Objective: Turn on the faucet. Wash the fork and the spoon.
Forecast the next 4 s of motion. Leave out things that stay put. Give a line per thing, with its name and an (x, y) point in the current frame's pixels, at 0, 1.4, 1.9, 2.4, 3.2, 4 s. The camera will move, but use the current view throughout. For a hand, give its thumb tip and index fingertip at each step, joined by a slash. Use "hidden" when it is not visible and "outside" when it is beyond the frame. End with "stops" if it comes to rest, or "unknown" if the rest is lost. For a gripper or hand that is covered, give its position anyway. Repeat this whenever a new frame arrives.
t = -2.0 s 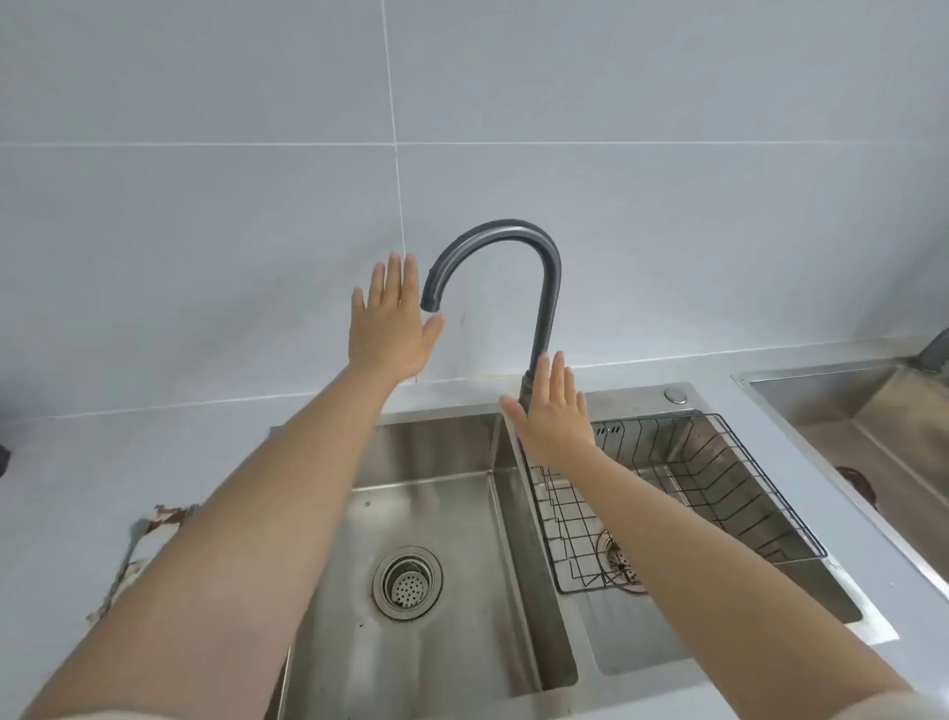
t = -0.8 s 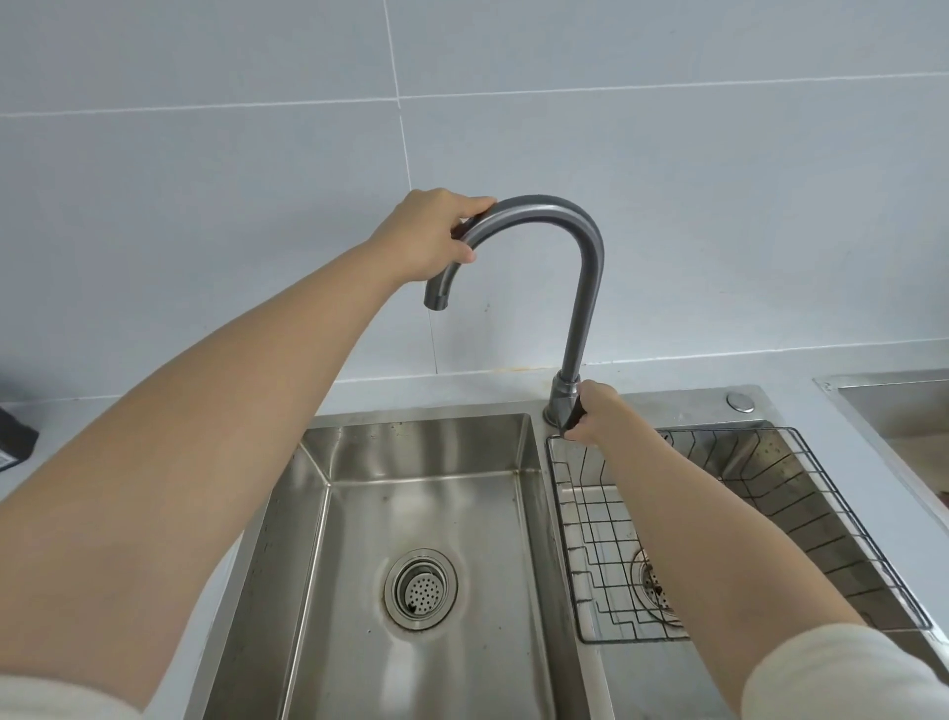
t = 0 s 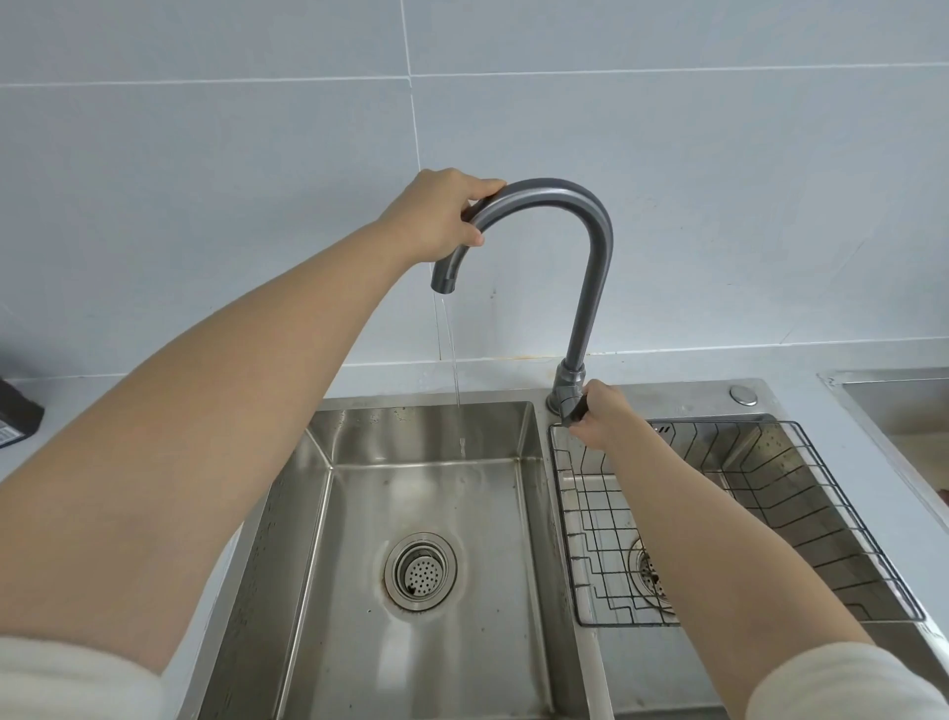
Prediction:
twisted metal bar spoon with fork end: hidden (141, 592) (141, 592) (145, 585) (199, 548) (372, 487)
left hand: (477, 237)/(502, 179) (88, 631)/(28, 588) (100, 624)/(96, 609) (117, 599)/(118, 607) (175, 570)/(191, 550) (346, 502)/(349, 515)
right hand: (580, 395)/(576, 394) (215, 534)/(247, 445) (187, 540)/(150, 512) (164, 532)/(150, 538) (225, 492)/(214, 492) (449, 431)/(463, 423)

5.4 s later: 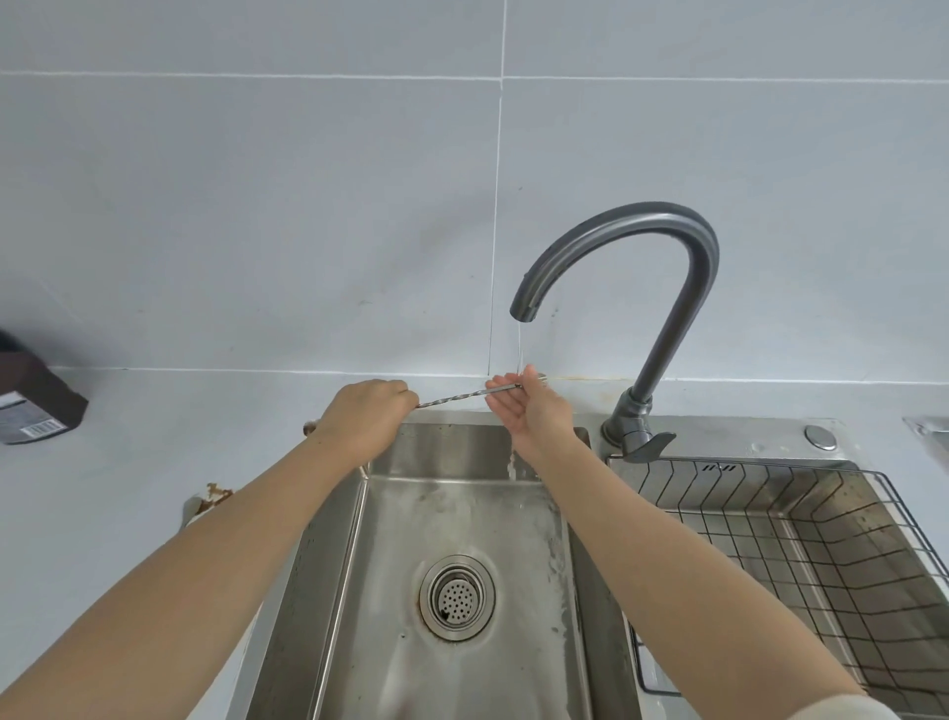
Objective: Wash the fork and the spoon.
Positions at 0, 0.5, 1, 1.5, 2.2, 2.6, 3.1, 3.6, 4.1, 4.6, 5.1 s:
twisted metal bar spoon with fork end: (427, 404) (430, 404) (416, 409) (402, 413) (422, 403) (458, 382) (451, 385) (453, 384) (465, 387) (439, 396) (408, 390)
left hand: (377, 404)/(402, 402) (390, 400)/(407, 404) (382, 403)/(391, 411) (372, 408)/(372, 416) (396, 395)/(396, 399) (408, 408)/(408, 407) (423, 375)/(416, 380) (422, 375)/(421, 378) (431, 376)/(432, 379) (404, 389)/(403, 397) (366, 384)/(375, 398)
right hand: (524, 366)/(507, 378) (533, 359)/(504, 374) (532, 362)/(497, 380) (505, 366)/(495, 393) (537, 372)/(520, 369) (512, 358)/(493, 373) (487, 360)/(482, 373) (477, 379)/(491, 376) (502, 372)/(506, 374) (522, 373)/(503, 381) (523, 371)/(516, 371)

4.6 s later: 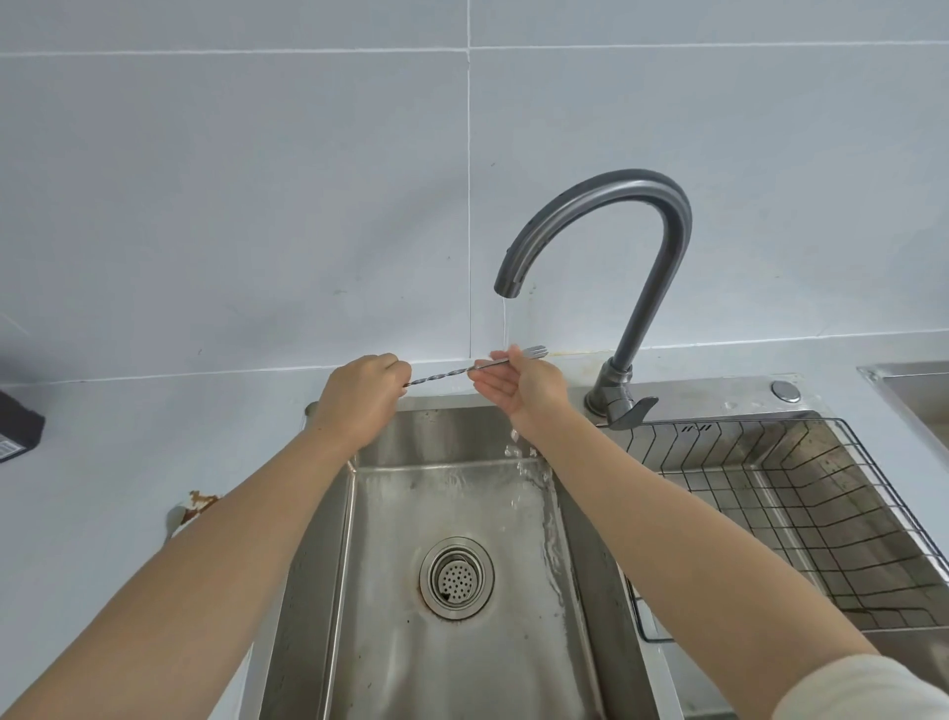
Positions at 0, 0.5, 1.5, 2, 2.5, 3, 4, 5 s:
twisted metal bar spoon with fork end: (427, 380) (396, 375) (470, 355) (497, 348) (508, 362) (504, 363) (496, 389) (470, 438)
left hand: (391, 376)/(390, 384) (351, 374)/(362, 387) (418, 398)/(437, 386) (495, 353)/(505, 352) (514, 369)/(515, 359) (505, 357)/(521, 362) (507, 400)/(496, 404) (470, 451)/(476, 459)
right hand: (508, 350)/(491, 359) (509, 348)/(502, 349) (498, 351)/(492, 366) (499, 350)/(509, 376) (512, 386)/(501, 390) (500, 354)/(498, 347) (499, 342)/(491, 355) (489, 359)/(493, 359)

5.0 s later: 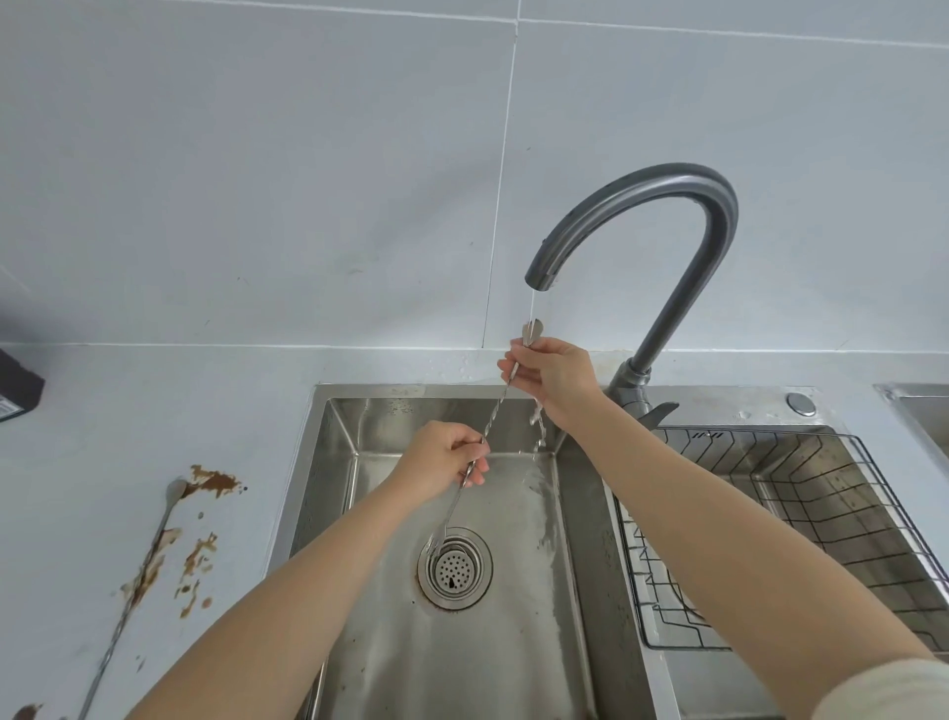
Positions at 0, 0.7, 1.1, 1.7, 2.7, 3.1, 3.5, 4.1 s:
twisted metal bar spoon with fork end: (485, 432) (464, 449) (459, 442) (462, 435) (470, 425) (472, 423) (472, 409) (493, 377)
left hand: (483, 445)/(491, 454) (455, 456)/(465, 469) (445, 453)/(458, 473) (451, 444)/(463, 455) (471, 431)/(470, 446) (473, 430)/(469, 445) (470, 419)/(465, 428) (485, 392)/(484, 397)
right hand: (509, 352)/(515, 352) (513, 344)/(512, 347) (509, 344)/(504, 345) (507, 339)/(507, 337) (534, 322)/(517, 328) (505, 336)/(508, 330) (520, 314)/(508, 321) (506, 341)/(509, 327)

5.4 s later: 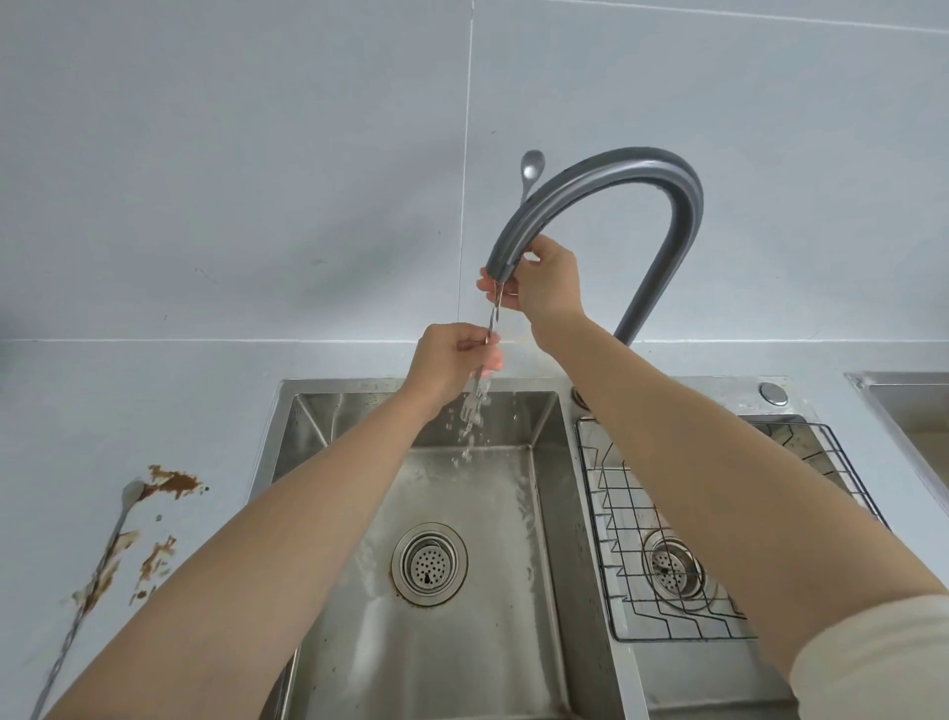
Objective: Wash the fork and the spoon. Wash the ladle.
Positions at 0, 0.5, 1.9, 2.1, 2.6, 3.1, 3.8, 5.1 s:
twisted metal bar spoon with fork end: (500, 294) (496, 306) (525, 600) (528, 608) (521, 602) stops
twisted metal bar spoon with fork end: (89, 594) (89, 594) (89, 594) (89, 594) (89, 594) (89, 594) (68, 612) (346, 526)
left hand: (493, 348)/(494, 343) (492, 359)/(496, 365) (514, 621)/(520, 627) (511, 624)/(515, 628) (463, 582)/(457, 591) (175, 569)/(182, 574) (36, 652)/(49, 645) (334, 546)/(328, 562)
right hand: (513, 262)/(497, 259) (486, 313)/(479, 295) (526, 577)/(528, 578) (530, 575)/(532, 577) (495, 537)/(504, 546) (274, 499)/(270, 518) (116, 535)/(82, 542) (397, 459)/(393, 456)

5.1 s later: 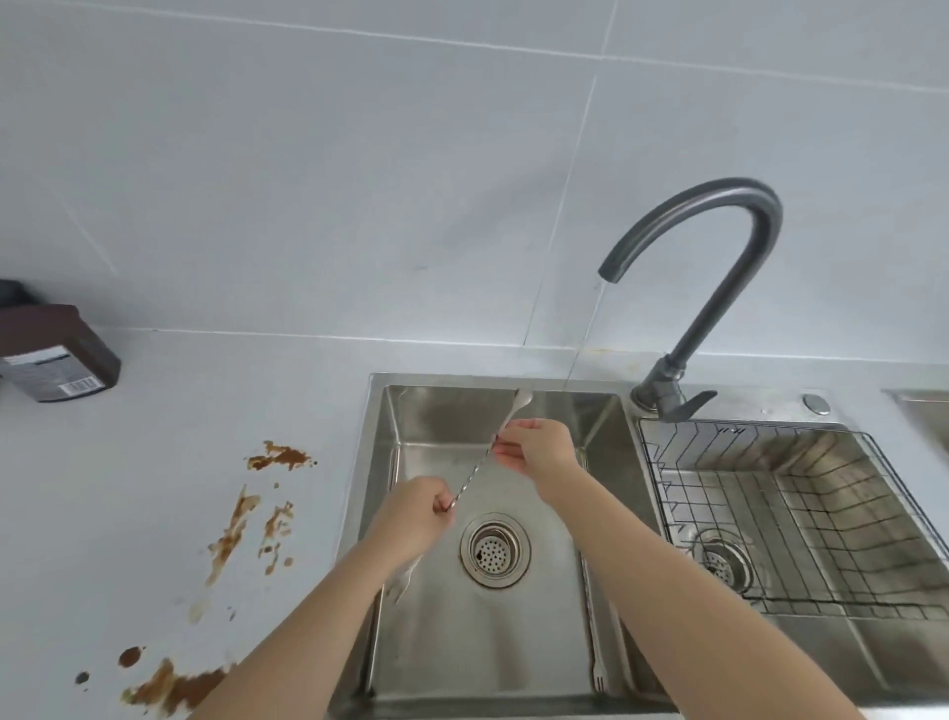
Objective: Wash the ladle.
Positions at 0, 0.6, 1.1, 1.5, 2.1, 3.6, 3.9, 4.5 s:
twisted metal bar spoon with fork end: (463, 490) (471, 422) (481, 378) (481, 370) (484, 373) (488, 370) (491, 370) (479, 381)
left hand: (448, 509)/(454, 517) (450, 424)/(456, 432) (456, 375)/(458, 378) (451, 365)/(453, 370) (457, 372)/(458, 375) (469, 367)/(464, 370) (463, 369)/(459, 375) (454, 377)/(450, 382)
right hand: (501, 437)/(502, 432) (560, 373)/(563, 369) (580, 343)/(575, 349) (567, 344)/(573, 349) (578, 341)/(578, 346) (591, 327)/(580, 336) (568, 335)/(579, 336) (577, 341)/(572, 352)

